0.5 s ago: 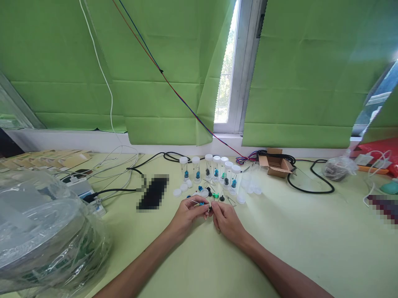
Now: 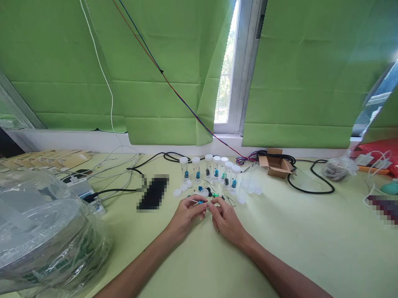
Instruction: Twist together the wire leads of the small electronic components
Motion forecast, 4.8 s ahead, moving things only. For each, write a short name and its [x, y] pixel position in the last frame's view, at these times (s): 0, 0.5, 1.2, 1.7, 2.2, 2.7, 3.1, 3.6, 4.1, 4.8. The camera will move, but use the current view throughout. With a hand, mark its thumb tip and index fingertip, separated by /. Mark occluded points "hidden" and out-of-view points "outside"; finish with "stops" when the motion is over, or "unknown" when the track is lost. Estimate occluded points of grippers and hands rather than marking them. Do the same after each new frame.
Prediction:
left hand: [209, 204]/[208, 202] [207, 201]/[208, 200] [196, 190]/[207, 198] [202, 194]/[208, 201] stops
right hand: [210, 204]/[209, 210] [211, 201]/[212, 210] [212, 201]/[212, 207] [213, 200]/[212, 207] [214, 200]/[213, 209] [214, 199]/[216, 213] [215, 198]/[216, 217] [215, 198]/[213, 211] [212, 201]/[212, 211] [215, 199]/[214, 219]

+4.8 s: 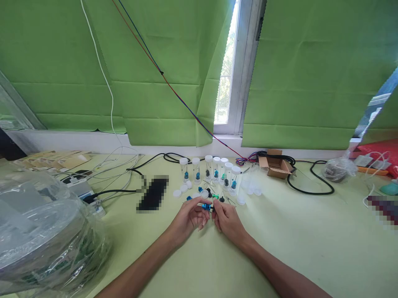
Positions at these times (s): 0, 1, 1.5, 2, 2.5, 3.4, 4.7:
right hand: [215, 199]/[214, 220] [211, 202]/[215, 216] [211, 203]/[210, 206] [211, 204]/[211, 214] [212, 202]/[211, 210] [212, 201]/[214, 221] [212, 201]/[214, 225]

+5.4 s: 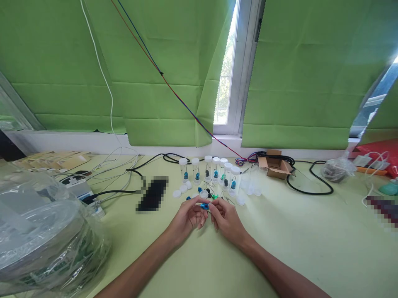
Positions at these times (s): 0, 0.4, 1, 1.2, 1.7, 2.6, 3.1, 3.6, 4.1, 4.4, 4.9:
right hand: [210, 205]/[209, 212] [212, 201]/[214, 219] [209, 206]/[207, 211] [209, 205]/[211, 216] [212, 201]/[212, 219] [212, 202]/[213, 220] [209, 206]/[207, 207] [211, 202]/[212, 220] [209, 204]/[209, 209] [208, 207]/[208, 209] [210, 203]/[213, 218]

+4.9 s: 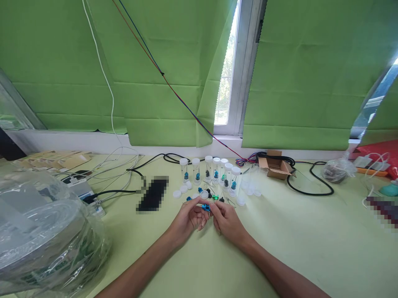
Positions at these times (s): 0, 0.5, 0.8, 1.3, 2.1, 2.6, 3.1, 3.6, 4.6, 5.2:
right hand: [211, 203]/[213, 218] [211, 202]/[209, 212] [208, 207]/[209, 211] [210, 203]/[212, 219] [209, 206]/[211, 210] [211, 201]/[211, 218] [208, 207]/[209, 209] [209, 203]/[212, 218] stops

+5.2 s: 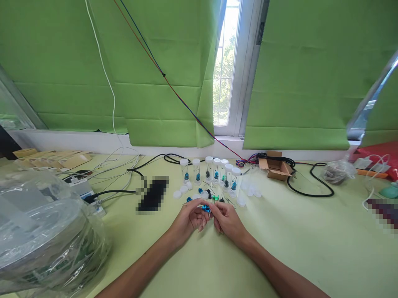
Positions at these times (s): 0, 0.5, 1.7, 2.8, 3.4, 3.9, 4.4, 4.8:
left hand: [203, 199]/[211, 206] [203, 199]/[212, 204] [205, 202]/[210, 206] [210, 205]/[212, 205] [208, 201]/[209, 203] [207, 204]/[206, 209] stops
right hand: [210, 203]/[214, 219] [209, 206]/[210, 210] [210, 206]/[213, 214] [210, 204]/[212, 213] [218, 197]/[215, 213] [219, 197]/[221, 207] [216, 202]/[218, 210] [217, 204]/[216, 208]

